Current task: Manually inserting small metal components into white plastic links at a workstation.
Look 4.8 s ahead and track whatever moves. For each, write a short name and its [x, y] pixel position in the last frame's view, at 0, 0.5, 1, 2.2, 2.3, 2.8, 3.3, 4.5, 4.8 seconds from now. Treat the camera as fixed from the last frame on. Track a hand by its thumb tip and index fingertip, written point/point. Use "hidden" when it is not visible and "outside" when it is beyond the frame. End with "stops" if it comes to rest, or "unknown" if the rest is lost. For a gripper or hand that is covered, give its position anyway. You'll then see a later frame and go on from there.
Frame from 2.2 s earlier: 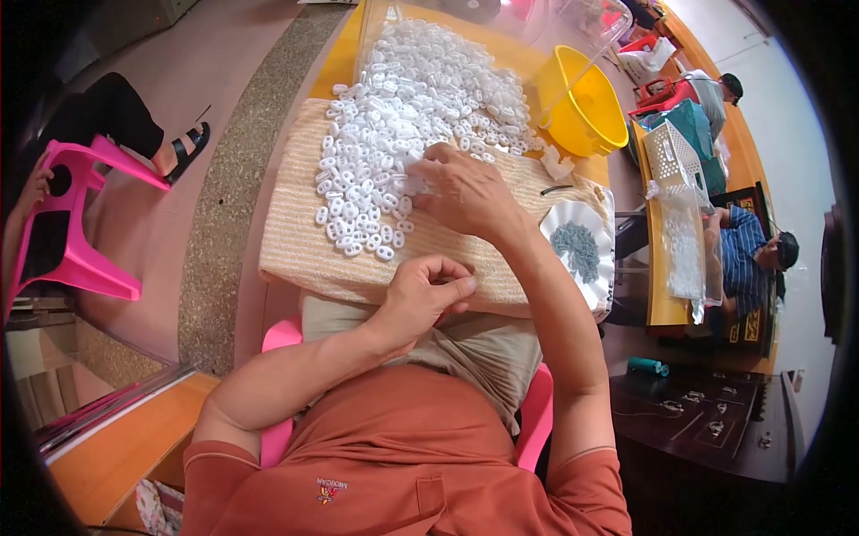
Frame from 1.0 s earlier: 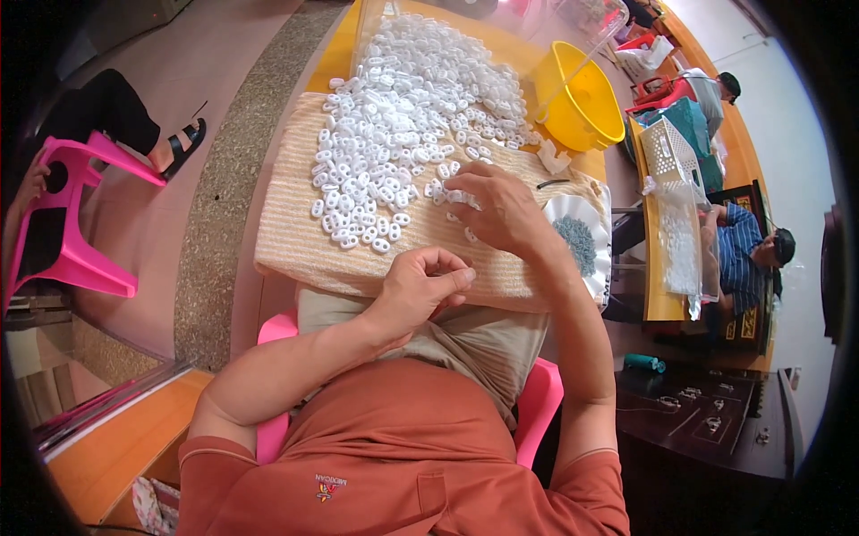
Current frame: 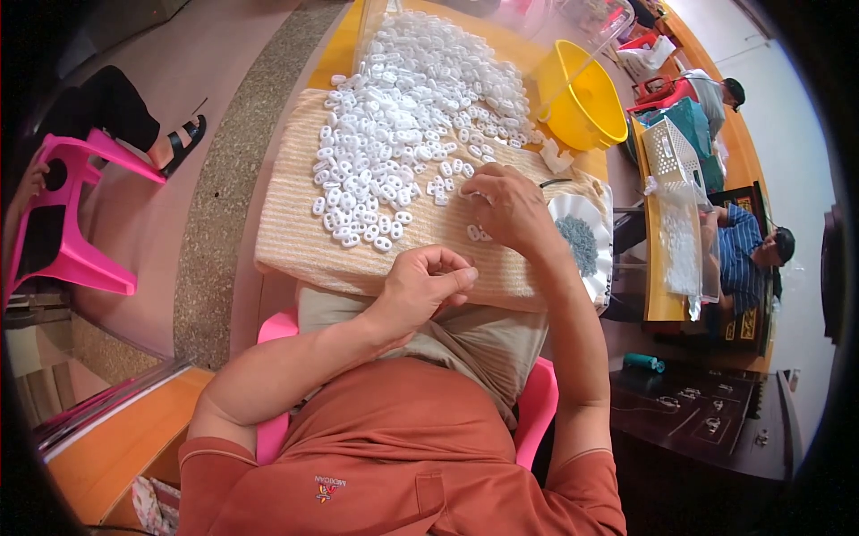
small bunch of white plastic links: [476, 197] [462, 201] hidden hidden hidden [488, 211] [488, 211] hidden hidden
left hand: [472, 273]/[471, 270] [471, 275]/[468, 274] [471, 275]/[468, 274] [472, 274]/[468, 275] [472, 274]/[468, 275] [476, 283]/[488, 261] [453, 223]/[464, 214] [521, 229]/[517, 228] [503, 222]/[500, 221]
right hand: [476, 202]/[473, 193] [455, 208]/[454, 193] [441, 203]/[436, 179] [441, 185]/[438, 180] [446, 182]/[443, 177] [514, 202]/[516, 197] [524, 217]/[526, 213] [547, 230]/[548, 224] [549, 230]/[549, 227]

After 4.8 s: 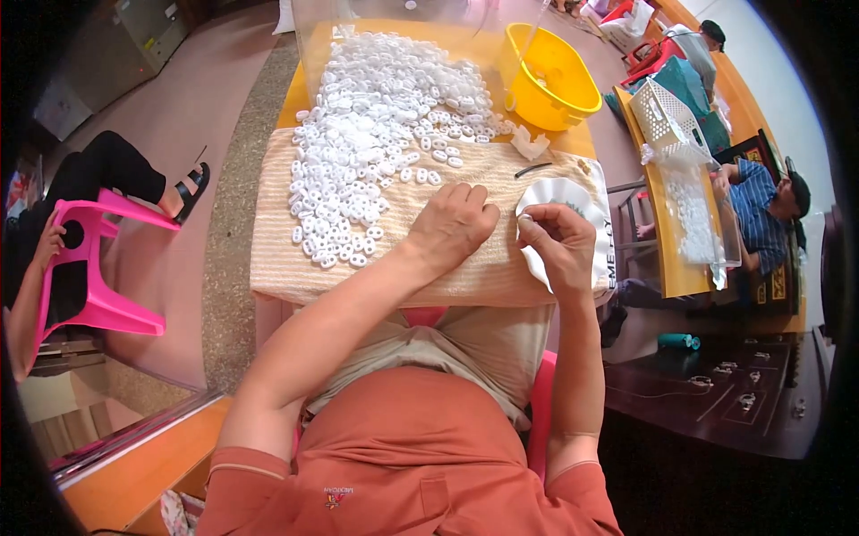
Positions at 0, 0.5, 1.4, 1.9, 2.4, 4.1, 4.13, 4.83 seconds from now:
left hand: [480, 220]/[478, 220] [450, 217]/[454, 213] [437, 242]/[445, 216] [432, 249]/[435, 238] [434, 260]/[434, 246] [434, 266]/[436, 251] stops
right hand: [524, 220]/[525, 216] [487, 219]/[490, 208] [482, 214]/[483, 197] [469, 224]/[465, 216] [407, 186]/[403, 179] [390, 194]/[386, 188] [391, 195]/[388, 189] [393, 206]/[391, 196]

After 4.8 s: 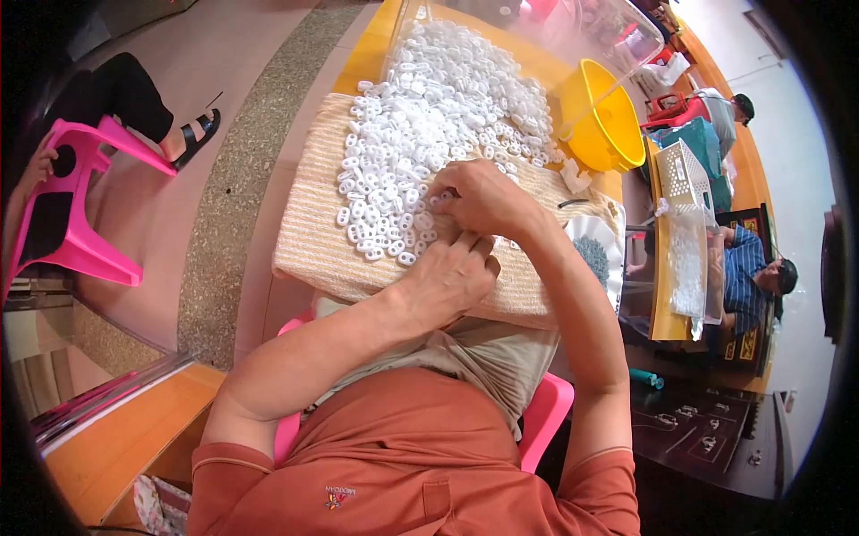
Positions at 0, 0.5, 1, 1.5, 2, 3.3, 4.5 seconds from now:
left hand: [469, 277]/[479, 260] [473, 275]/[479, 261] [477, 277]/[481, 261] [480, 276]/[482, 258] [480, 273]/[483, 256] [485, 312]/[481, 302] [486, 309]/[485, 299]
right hand: [443, 207]/[440, 195] [439, 201]/[437, 185] [453, 191]/[446, 180] [540, 228]/[534, 221] [519, 228]/[518, 211] [436, 203]/[431, 186] [451, 207]/[441, 200]

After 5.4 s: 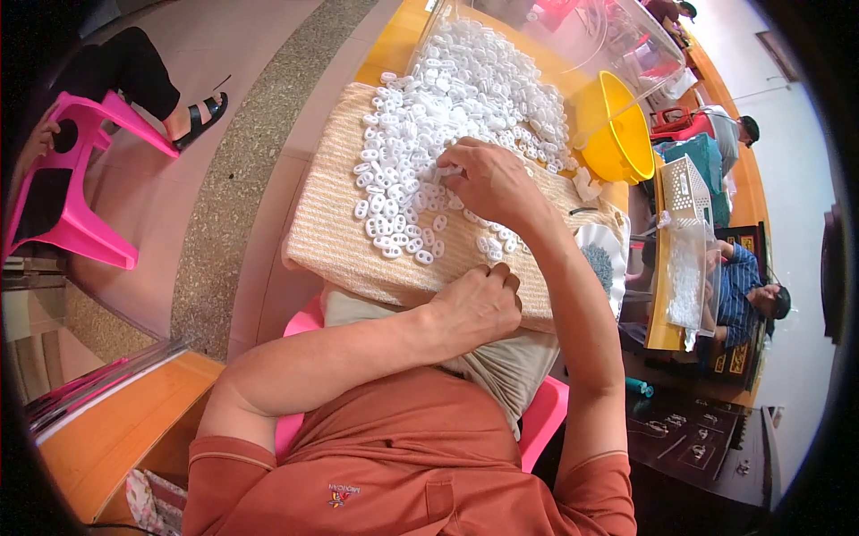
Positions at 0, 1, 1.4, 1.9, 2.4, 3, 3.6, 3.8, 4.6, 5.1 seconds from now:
left hand: [495, 309]/[493, 299] [495, 307]/[493, 298] [497, 308]/[495, 299] [498, 307]/[496, 297] [496, 308]/[495, 298] [498, 301]/[501, 290] [527, 224]/[533, 227] [521, 228]/[523, 230] [514, 228]/[513, 224] [496, 232]/[492, 230]
right hand: [456, 180]/[446, 166] [443, 170]/[444, 152] [453, 170]/[451, 162] [445, 169]/[435, 152] [449, 171]/[440, 161] [472, 168]/[464, 158] [531, 237]/[520, 225] [530, 236]/[524, 222] [534, 239]/[529, 231] [543, 247]/[546, 234]

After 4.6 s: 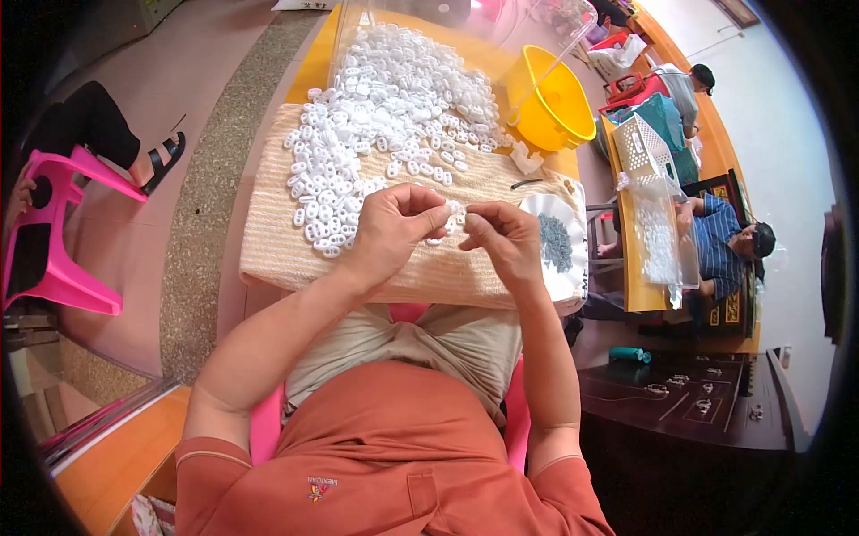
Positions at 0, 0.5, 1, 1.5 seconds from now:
left hand: [445, 209]/[445, 206] [431, 217]/[428, 217] [427, 223]/[424, 218] [428, 233]/[435, 209]
right hand: [471, 217]/[466, 210] [486, 224]/[489, 212] [456, 226]/[454, 214] [455, 221]/[455, 210]

